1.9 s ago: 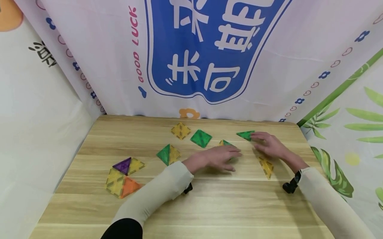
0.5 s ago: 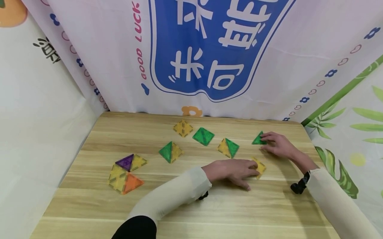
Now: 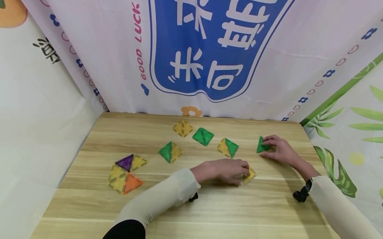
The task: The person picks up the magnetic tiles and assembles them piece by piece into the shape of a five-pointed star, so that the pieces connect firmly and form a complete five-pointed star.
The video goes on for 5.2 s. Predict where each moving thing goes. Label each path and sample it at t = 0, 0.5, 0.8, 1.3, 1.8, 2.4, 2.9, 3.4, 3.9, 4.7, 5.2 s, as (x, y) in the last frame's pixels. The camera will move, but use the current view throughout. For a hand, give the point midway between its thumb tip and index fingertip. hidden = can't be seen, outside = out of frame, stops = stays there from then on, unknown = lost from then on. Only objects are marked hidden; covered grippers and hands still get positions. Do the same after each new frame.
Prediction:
green triangular magnetic tile: (263, 146) (262, 146) (262, 147) (263, 151) (264, 156) (263, 162) (256, 172) (251, 174) (248, 175) (247, 178) (249, 172)
yellow triangular magnetic tile: (250, 175) (248, 177) (245, 177) (244, 183) (245, 183) (239, 175) (235, 173) (237, 174) (239, 174) (238, 173) (240, 169)
left hand: (240, 179) (241, 174) (236, 175) (234, 182) (235, 183) (232, 178) (231, 176) (231, 174) (232, 172) (214, 163) (175, 155)
right hand: (255, 150) (251, 148) (251, 148) (253, 152) (255, 159) (254, 166) (248, 174) (242, 177) (239, 177) (231, 179) (200, 189)

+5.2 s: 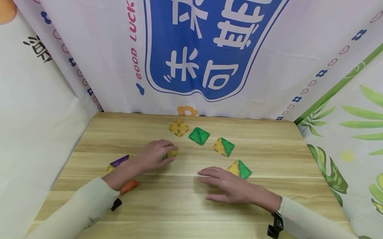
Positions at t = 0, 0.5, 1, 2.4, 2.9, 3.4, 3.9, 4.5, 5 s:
purple, orange and yellow five-tile assembly: (121, 164) (121, 164) (126, 173) (139, 182) (161, 186) (185, 182) (202, 172) stops
left hand: (171, 154) (138, 157) (124, 162) (135, 175) (151, 182) (170, 181) (181, 173) (184, 170) (184, 168)
right hand: (197, 188) (165, 193) (140, 203) (142, 210) (166, 211) (191, 196) (203, 176) (202, 170) (201, 171)

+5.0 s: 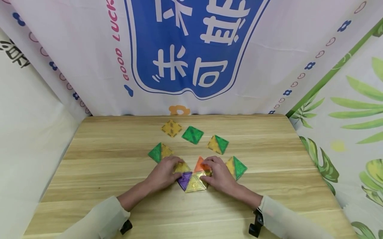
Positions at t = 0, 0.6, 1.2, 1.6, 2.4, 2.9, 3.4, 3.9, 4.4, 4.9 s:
left hand: (178, 169) (179, 168) (178, 172) (179, 169) (182, 173) (184, 174) (186, 173) (186, 175) (183, 171) (158, 150)
right hand: (196, 171) (196, 171) (195, 172) (195, 171) (195, 172) (192, 171) (192, 171) (191, 172) (190, 166) (175, 153)

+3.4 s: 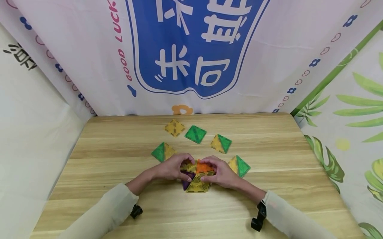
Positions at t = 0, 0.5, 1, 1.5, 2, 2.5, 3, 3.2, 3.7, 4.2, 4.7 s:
green and yellow tile pair: (164, 151) (164, 151) (164, 151) (164, 153) (164, 153) (165, 153) (166, 154) (167, 154) (170, 153) (180, 150) (187, 158)
left hand: (188, 172) (189, 174) (185, 170) (161, 149) (152, 149) (155, 151) (156, 152) (158, 152) (161, 151) (170, 149) (177, 156)
right hand: (194, 170) (194, 171) (193, 165) (178, 153) (170, 151) (170, 151) (171, 152) (172, 152) (173, 152) (182, 148) (189, 153)

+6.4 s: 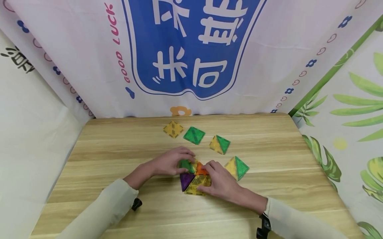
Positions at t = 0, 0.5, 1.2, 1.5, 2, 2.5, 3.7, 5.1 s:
green and yellow tile pair: (188, 166) (178, 169) (173, 173) stops
yellow tile pair: (174, 129) (174, 129) (174, 129) (174, 129) (173, 129) (174, 129) (172, 135) (186, 159)
left hand: (186, 167) (177, 168) (168, 148) (163, 131) (161, 128) (162, 128) (162, 135) (175, 158)
right hand: (194, 178) (190, 173) (183, 150) (176, 136) (173, 128) (171, 129) (172, 135) (186, 157)

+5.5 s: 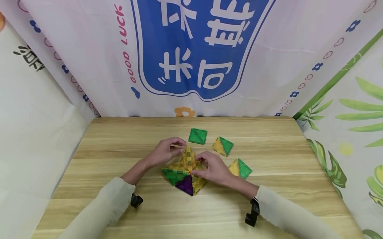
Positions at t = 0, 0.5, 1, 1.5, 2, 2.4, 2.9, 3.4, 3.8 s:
green and yellow tile pair: (175, 175) (175, 175) (180, 181) (187, 188) stops
yellow tile pair: (189, 160) (188, 162) (181, 165) (178, 172) stops
green tile pair: (197, 136) (197, 136) (197, 136) (197, 136) (198, 136) (197, 137) (196, 139) (194, 141) (193, 144)
left hand: (180, 149) (187, 156) (175, 161) (175, 163) (179, 136) (183, 135) (184, 135) stops
right hand: (188, 166) (189, 174) (191, 170) (192, 163) (196, 136) (194, 137) (191, 139) stops

